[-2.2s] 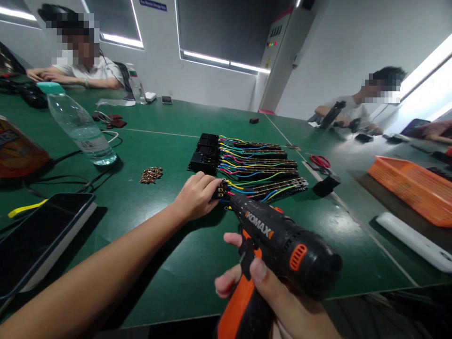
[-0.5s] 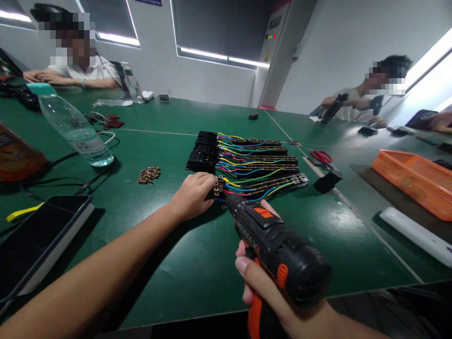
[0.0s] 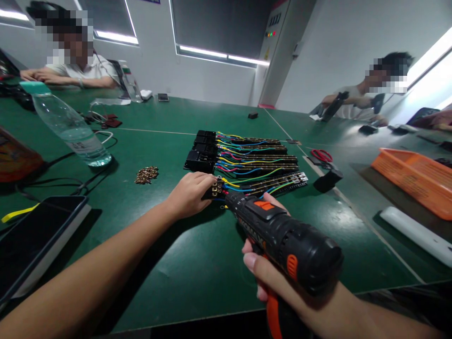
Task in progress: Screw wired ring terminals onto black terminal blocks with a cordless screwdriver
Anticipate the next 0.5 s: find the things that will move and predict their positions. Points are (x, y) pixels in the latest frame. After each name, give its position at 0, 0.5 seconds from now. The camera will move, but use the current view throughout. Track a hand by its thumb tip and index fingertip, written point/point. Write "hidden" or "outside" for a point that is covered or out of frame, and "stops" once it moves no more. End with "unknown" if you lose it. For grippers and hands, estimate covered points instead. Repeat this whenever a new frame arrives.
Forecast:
black and orange cordless screwdriver: (278, 239) (270, 244)

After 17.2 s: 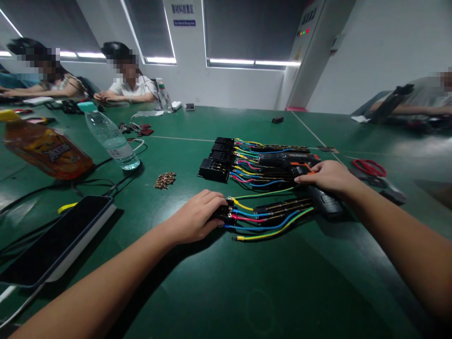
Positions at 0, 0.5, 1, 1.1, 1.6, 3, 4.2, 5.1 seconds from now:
black terminal block with colored wires: (222, 212) (222, 213) (222, 213) (221, 213) (218, 212) (216, 212) stops
left hand: (222, 222)/(229, 208) (222, 223)/(230, 209) (221, 223)/(227, 208) (220, 223)/(226, 207) (217, 223)/(223, 203) (210, 208)/(215, 195) (178, 181)/(177, 172) (176, 189)/(176, 181)
right hand: (296, 180)/(309, 182) (288, 176)/(299, 172) (264, 224)/(264, 216) (263, 226)/(263, 218) (233, 216)/(239, 214) (232, 209)/(237, 216) stops

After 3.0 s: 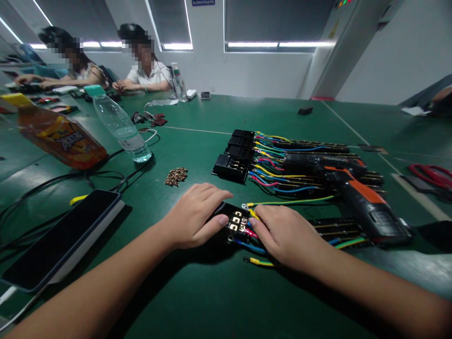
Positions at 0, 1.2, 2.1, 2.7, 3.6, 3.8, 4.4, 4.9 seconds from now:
left hand: (226, 217)/(233, 200) (190, 178)/(189, 166) (187, 187)/(187, 177) (183, 186)/(181, 186) (196, 182)/(195, 180) (197, 181)/(197, 179) (197, 173)/(200, 174) (217, 194)/(223, 182)

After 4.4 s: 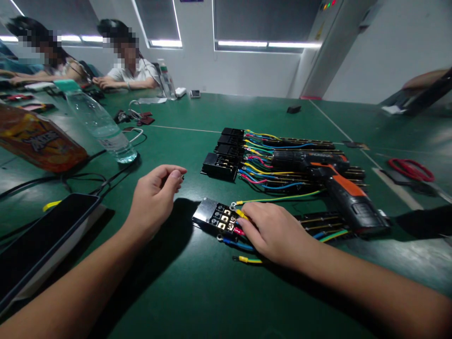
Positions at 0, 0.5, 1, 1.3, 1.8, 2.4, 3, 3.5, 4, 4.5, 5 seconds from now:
black terminal block with colored wires: (216, 218) (216, 218) (224, 221) (225, 223) (226, 224) stops
small brass screw: hidden (202, 187) (224, 206) (224, 207) (225, 208) (228, 210) (231, 210) (232, 210) stops
left hand: (182, 172)/(186, 173) (203, 193)/(209, 181) (220, 208)/(226, 202) (222, 210)/(230, 203) (224, 212)/(228, 204) (224, 212)/(230, 208) (223, 213)/(231, 212) (224, 214)/(232, 214) (225, 214)/(233, 216) (226, 214)/(233, 215) (227, 214)/(231, 212)
right hand: (240, 219)/(246, 223) (239, 221)/(249, 227) (243, 219)/(248, 228) (242, 219)/(248, 228) (246, 222)/(251, 230) (245, 223)/(252, 227) (245, 223)/(252, 227) stops

